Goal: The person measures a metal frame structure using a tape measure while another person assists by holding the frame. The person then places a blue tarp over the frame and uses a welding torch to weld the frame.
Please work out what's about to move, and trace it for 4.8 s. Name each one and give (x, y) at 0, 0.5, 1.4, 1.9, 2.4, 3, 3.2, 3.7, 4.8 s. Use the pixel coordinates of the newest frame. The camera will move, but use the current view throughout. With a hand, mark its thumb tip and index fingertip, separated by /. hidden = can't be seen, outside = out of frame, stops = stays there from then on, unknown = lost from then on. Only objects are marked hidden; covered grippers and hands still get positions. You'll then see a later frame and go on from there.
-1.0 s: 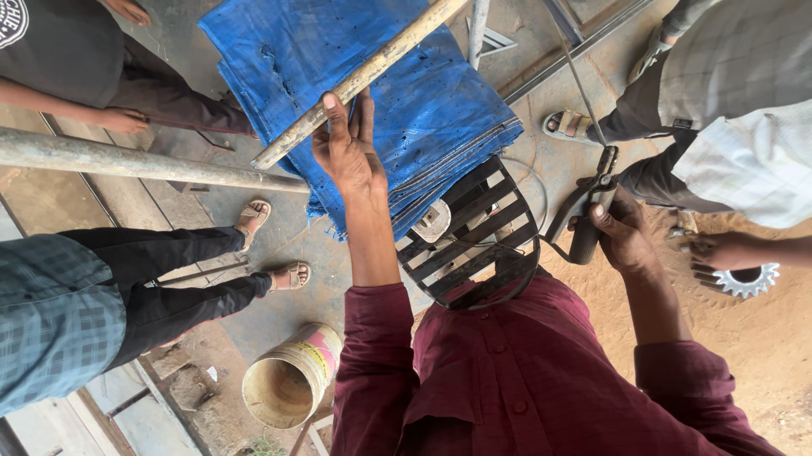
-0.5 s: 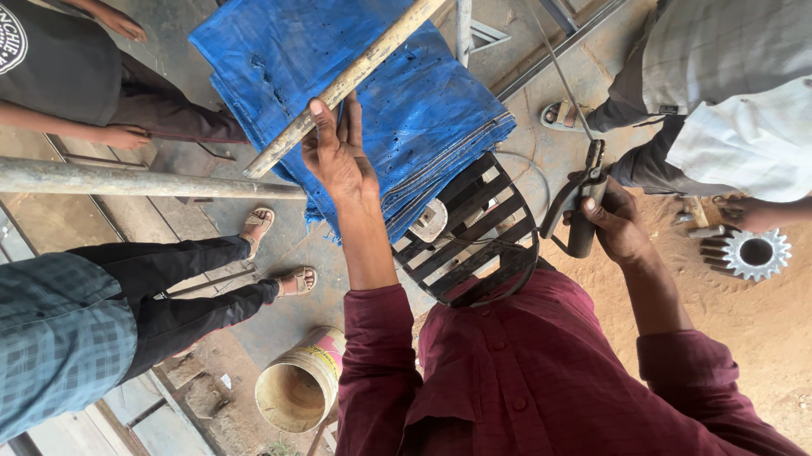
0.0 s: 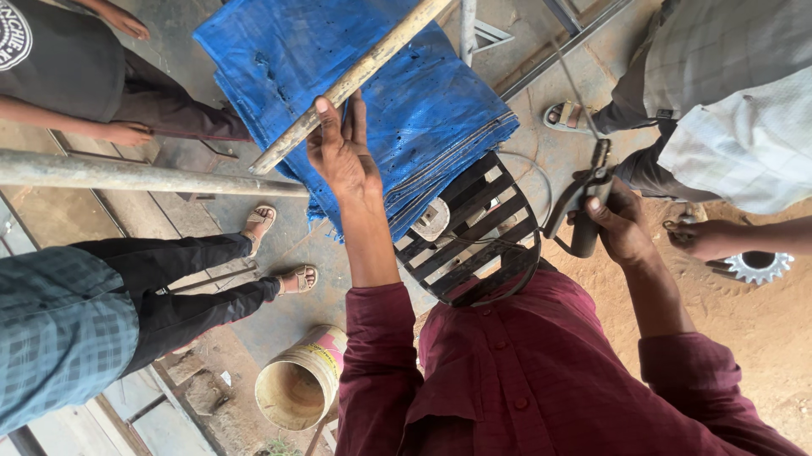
black welding electrode holder with rod: (591, 205) (620, 221) (618, 226) (620, 220) (610, 225) (606, 225) (603, 229) (599, 227) (583, 230)
right hand: (591, 200)/(580, 181) (635, 207)/(606, 212) (642, 202)/(601, 219) (641, 202)/(603, 223) (633, 201)/(597, 218) (626, 203)/(592, 219) (626, 204)/(599, 226) (590, 229)/(590, 227) (561, 234)/(583, 235)

